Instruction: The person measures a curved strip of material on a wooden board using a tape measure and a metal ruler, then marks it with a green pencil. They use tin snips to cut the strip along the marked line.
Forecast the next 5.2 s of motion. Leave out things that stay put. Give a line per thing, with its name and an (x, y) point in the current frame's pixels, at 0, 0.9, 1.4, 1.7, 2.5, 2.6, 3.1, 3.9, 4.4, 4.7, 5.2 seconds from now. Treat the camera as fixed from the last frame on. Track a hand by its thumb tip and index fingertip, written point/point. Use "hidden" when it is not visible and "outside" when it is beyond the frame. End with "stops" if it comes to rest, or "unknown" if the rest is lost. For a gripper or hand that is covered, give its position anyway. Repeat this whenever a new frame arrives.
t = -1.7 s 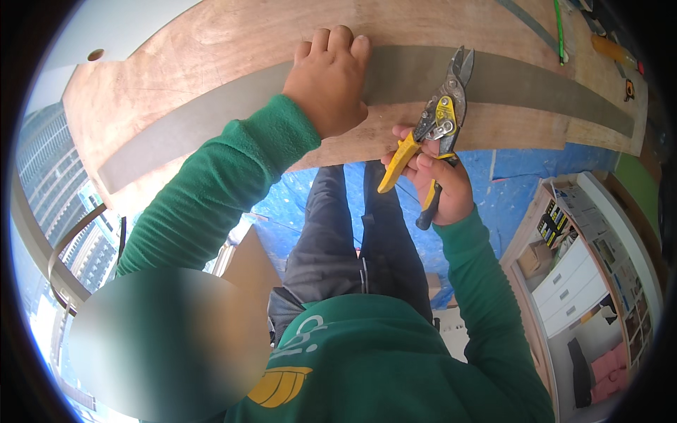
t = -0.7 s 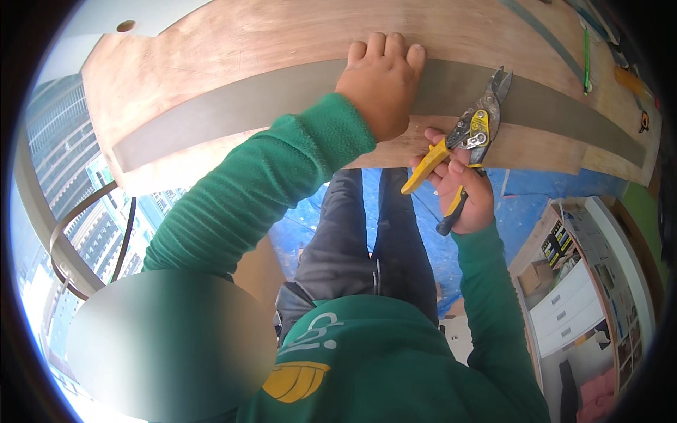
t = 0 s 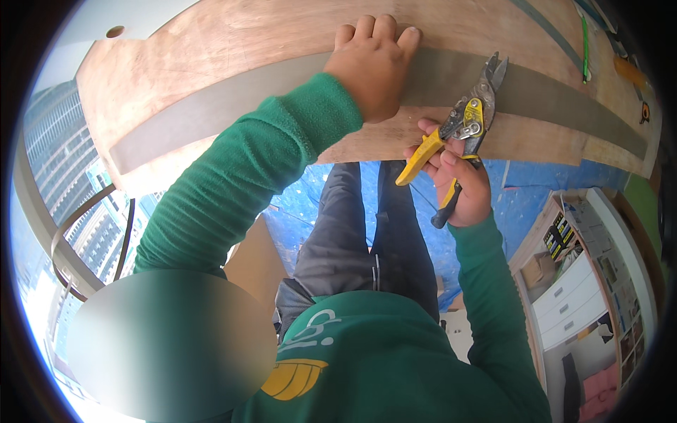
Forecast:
yellow-handled tin snips: (469, 117) (467, 117) (466, 115) (465, 116) (482, 116) (479, 114) (484, 107) (436, 183) stops
left hand: (386, 82)/(406, 36) (385, 94)/(405, 32) (386, 91)/(407, 27) (384, 92)/(413, 29) (383, 101)/(418, 40) (382, 97)/(418, 36) (385, 97)/(402, 107) (411, 108)/(417, 111) (408, 108)/(417, 113) stops
right hand: (450, 152)/(434, 124) (448, 152)/(432, 123) (447, 150)/(430, 123) (447, 150)/(430, 124) (469, 155)/(435, 117) (469, 153)/(435, 116) (475, 149)/(439, 111) (427, 227)/(424, 212) (427, 216)/(424, 216) (425, 213)/(425, 219) (421, 217)/(424, 217)

